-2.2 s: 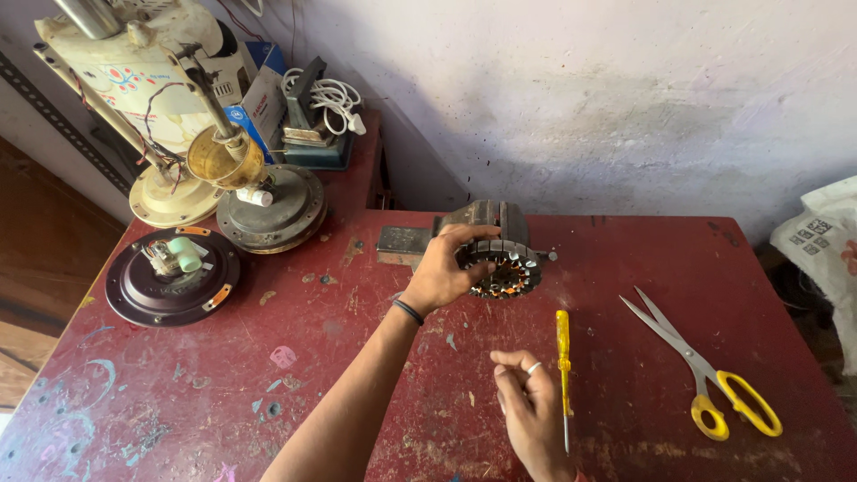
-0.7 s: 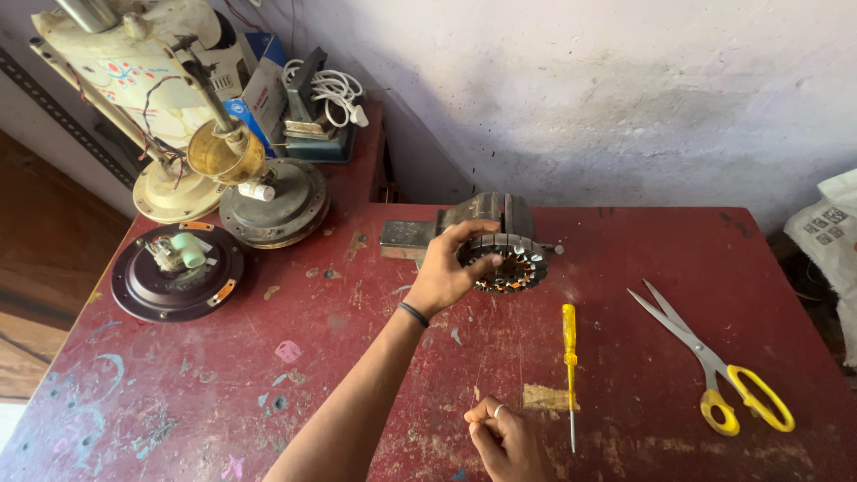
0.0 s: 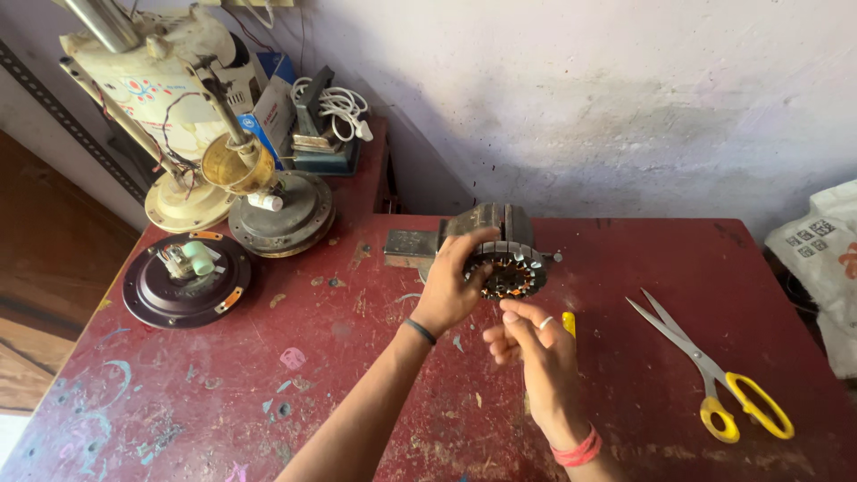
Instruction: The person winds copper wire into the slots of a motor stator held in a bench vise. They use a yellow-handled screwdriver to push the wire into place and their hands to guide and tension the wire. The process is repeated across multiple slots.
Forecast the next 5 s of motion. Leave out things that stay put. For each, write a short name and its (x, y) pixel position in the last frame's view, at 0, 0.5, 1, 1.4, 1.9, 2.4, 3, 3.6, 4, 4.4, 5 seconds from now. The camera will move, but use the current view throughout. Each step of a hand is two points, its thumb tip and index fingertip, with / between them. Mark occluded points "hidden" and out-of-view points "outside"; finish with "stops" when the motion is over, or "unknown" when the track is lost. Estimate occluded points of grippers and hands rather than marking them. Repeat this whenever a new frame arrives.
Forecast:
thin copper wire: (501, 321) (489, 344) (511, 346) (504, 333) (503, 332) (511, 332) (515, 334) (508, 331) (478, 366) (456, 370) (438, 334)
left hand: (488, 269)/(495, 232) (501, 295)/(502, 280) (494, 266)/(483, 258) (485, 256)/(497, 228) (467, 267)/(491, 235) (485, 253)/(483, 232) (476, 259)/(496, 236) (482, 264)/(492, 241) (502, 261)/(502, 234) (504, 259)/(499, 234) (297, 295)/(296, 289)
right hand: (515, 317)/(500, 306) (497, 353)/(475, 355) (533, 260)/(522, 261) (516, 244)/(506, 244) (515, 245)/(503, 248) (514, 261)/(509, 263) (522, 268)/(517, 271) (509, 337)/(503, 338) (472, 423)/(479, 450) (469, 453)/(473, 438) (528, 401)/(528, 396)

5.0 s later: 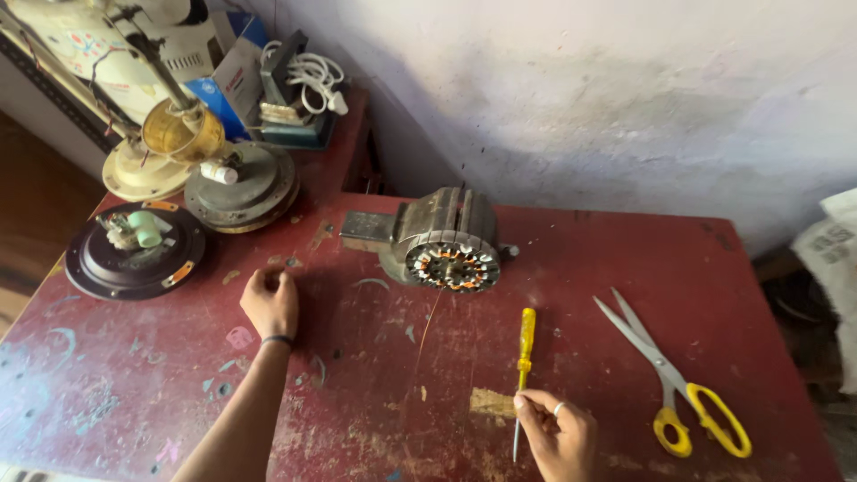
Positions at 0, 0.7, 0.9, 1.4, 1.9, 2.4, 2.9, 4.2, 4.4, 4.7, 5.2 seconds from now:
thin copper wire: (430, 321) (468, 316) (459, 334) (466, 303) (459, 319) (465, 303) (461, 311) (505, 320) (512, 322) (514, 304) (504, 311)
left hand: (287, 270)/(287, 263) (331, 264)/(319, 273) (329, 262)/(319, 272) (328, 254)/(317, 263) (326, 256)/(314, 266) (325, 253)/(313, 263) (325, 256)/(314, 265) (465, 300)/(476, 277) (470, 285)/(473, 274) (467, 276)/(459, 260) (447, 259)/(480, 226)
right hand: (520, 399)/(520, 394) (458, 302)/(463, 309) (447, 331)/(448, 332) (465, 311)/(480, 330) (462, 271)/(484, 287) (471, 292)/(470, 290) (451, 313)/(452, 304) (493, 355)/(495, 356) (497, 279)/(494, 277) (506, 229)/(503, 225) (508, 226)/(510, 211)

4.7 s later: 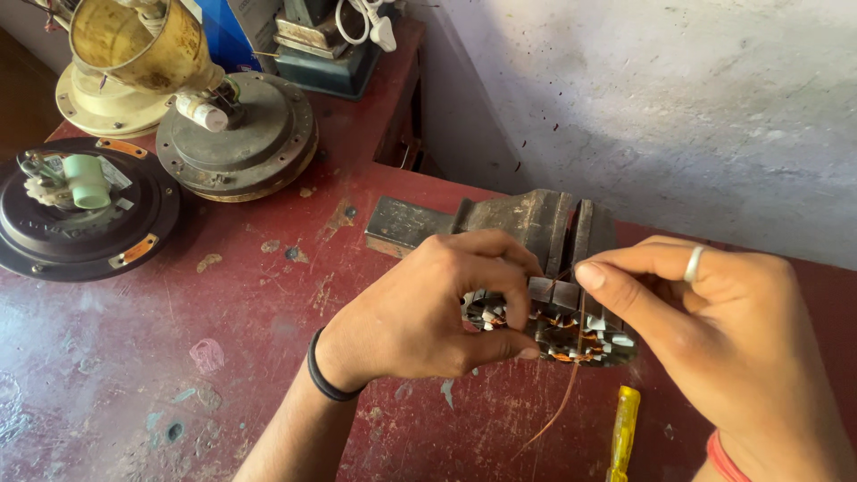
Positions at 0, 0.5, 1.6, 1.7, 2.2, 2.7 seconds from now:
thin copper wire: (573, 375) (554, 380) (554, 388) (553, 371) (517, 451) hidden
left hand: (527, 356)/(518, 327) (497, 322)/(564, 276) (513, 341)/(568, 280) (507, 339)/(566, 280) (503, 336)/(562, 286) (503, 339)/(553, 298)
right hand: (595, 277)/(587, 266) (597, 271)/(600, 244) (576, 384)/(562, 360) (575, 385)/(573, 369) (538, 479)/(561, 473) outside

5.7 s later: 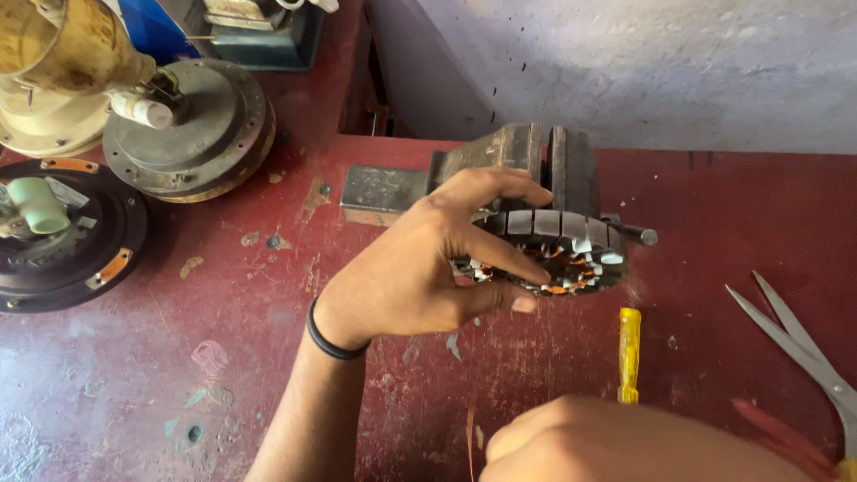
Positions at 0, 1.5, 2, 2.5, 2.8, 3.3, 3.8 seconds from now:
thin copper wire: hidden (563, 347) (554, 320) (583, 327) (583, 331) (606, 353) (608, 357)
left hand: (529, 320)/(548, 287) (495, 312)/(533, 269) (475, 302)/(521, 233) (492, 292)/(548, 221) (479, 259)/(528, 204) (498, 262)/(537, 218) (472, 261)/(534, 220)

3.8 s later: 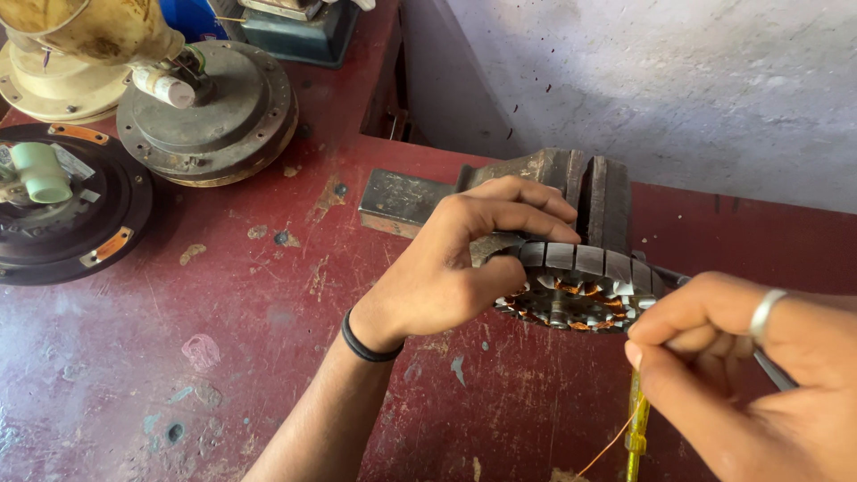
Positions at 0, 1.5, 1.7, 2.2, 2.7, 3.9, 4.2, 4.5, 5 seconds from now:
thin copper wire: (632, 395) hidden hidden (538, 356) (523, 371) (593, 386) (591, 401) (596, 371) (574, 348)
left hand: (501, 280)/(571, 245) (569, 309)/(577, 256) (568, 308)/(580, 253) (559, 303)/(593, 227) (552, 297)/(586, 219) (554, 331)/(561, 312) (548, 318)/(551, 302) (546, 309)/(541, 296) (550, 317)/(535, 295)
right hand: (646, 341)/(641, 339) outside outside (582, 371)/(567, 334) (587, 384)/(560, 323) (614, 345)/(615, 309) (588, 370)/(581, 343) (614, 326)/(594, 316) (615, 248)/(613, 230)

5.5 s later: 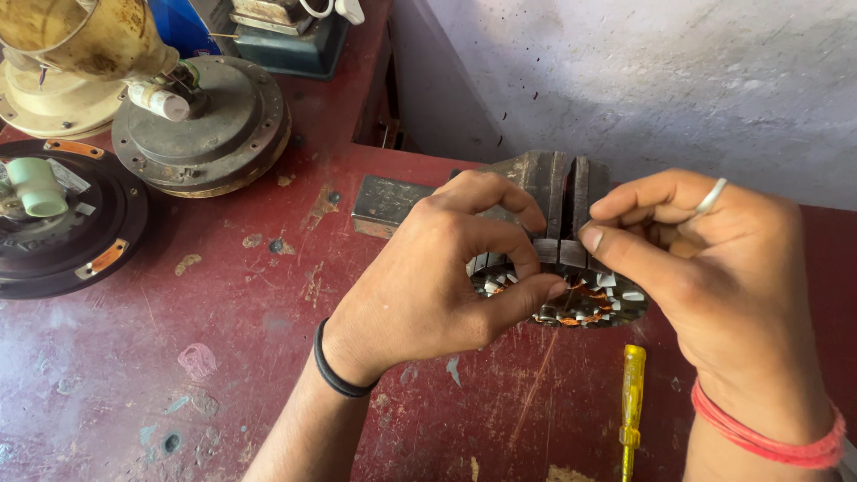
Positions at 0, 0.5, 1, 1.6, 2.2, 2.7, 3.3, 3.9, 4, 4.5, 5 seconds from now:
thin copper wire: (549, 351) (547, 351) (545, 349) (542, 347) (524, 378) (575, 375) (585, 368) (580, 363) (579, 356) (578, 360) (559, 350)
left hand: (555, 303)/(528, 288) (543, 298)/(541, 258) (533, 295)/(559, 246) (539, 287)/(525, 251) (506, 294)/(574, 214) (518, 291)/(583, 222) (539, 294)/(594, 268) (539, 297)/(539, 290) (539, 309)/(538, 293) (562, 310)/(555, 280) (554, 305)/(549, 295)
right hand: (595, 234)/(597, 212) (587, 225)/(585, 209) (598, 224)/(593, 202) (588, 231)/(580, 207) (533, 345)/(570, 365) (567, 322)/(584, 362) (579, 304)/(585, 319) (591, 285)/(591, 293) (584, 272)/(588, 268) (601, 255)/(597, 253) (589, 235)/(591, 235)

